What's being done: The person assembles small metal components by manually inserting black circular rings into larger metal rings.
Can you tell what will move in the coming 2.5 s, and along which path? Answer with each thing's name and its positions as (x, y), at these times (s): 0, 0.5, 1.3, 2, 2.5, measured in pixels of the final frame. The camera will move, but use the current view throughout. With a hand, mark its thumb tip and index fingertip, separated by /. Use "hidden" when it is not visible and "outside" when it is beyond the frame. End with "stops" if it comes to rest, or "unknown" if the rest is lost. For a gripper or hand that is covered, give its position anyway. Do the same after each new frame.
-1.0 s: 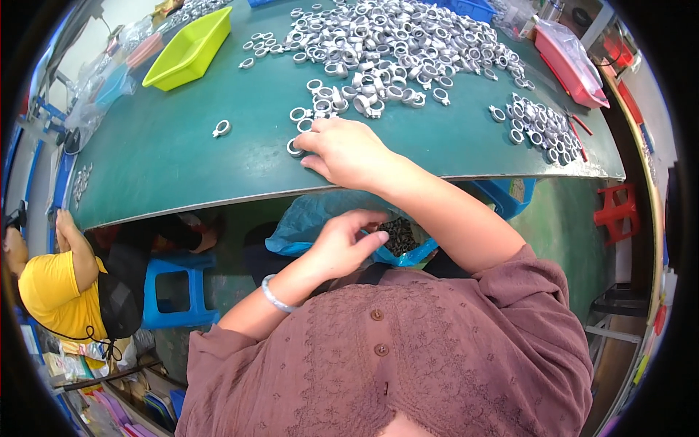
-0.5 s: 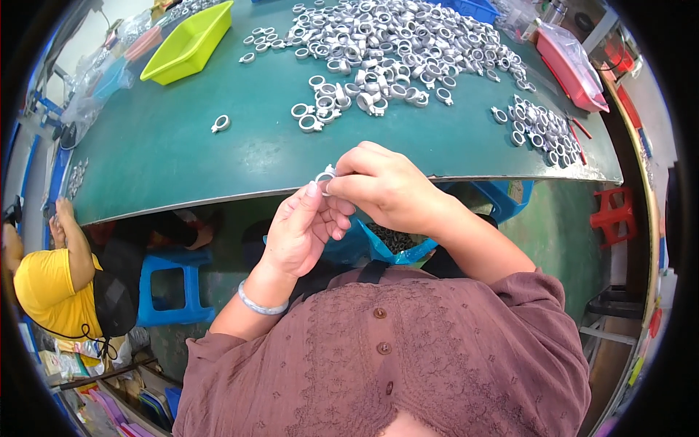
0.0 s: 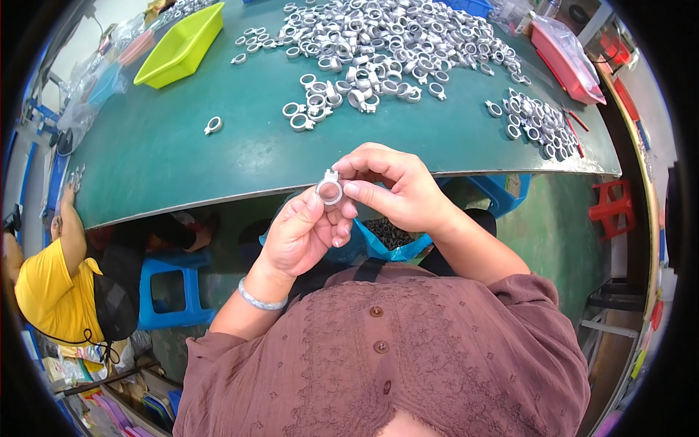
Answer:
silver metal ring clamp: (329, 191) (335, 197) (343, 197) (362, 203) hidden
left hand: (308, 193)/(335, 191) (316, 201)/(344, 196) (342, 215)/(345, 184) (367, 222)/(362, 195) (360, 214)/(360, 198)
right hand: (349, 187)/(340, 173) (353, 188)/(344, 179) (365, 199)/(354, 183) (367, 170)/(360, 163) (313, 138)/(310, 130)

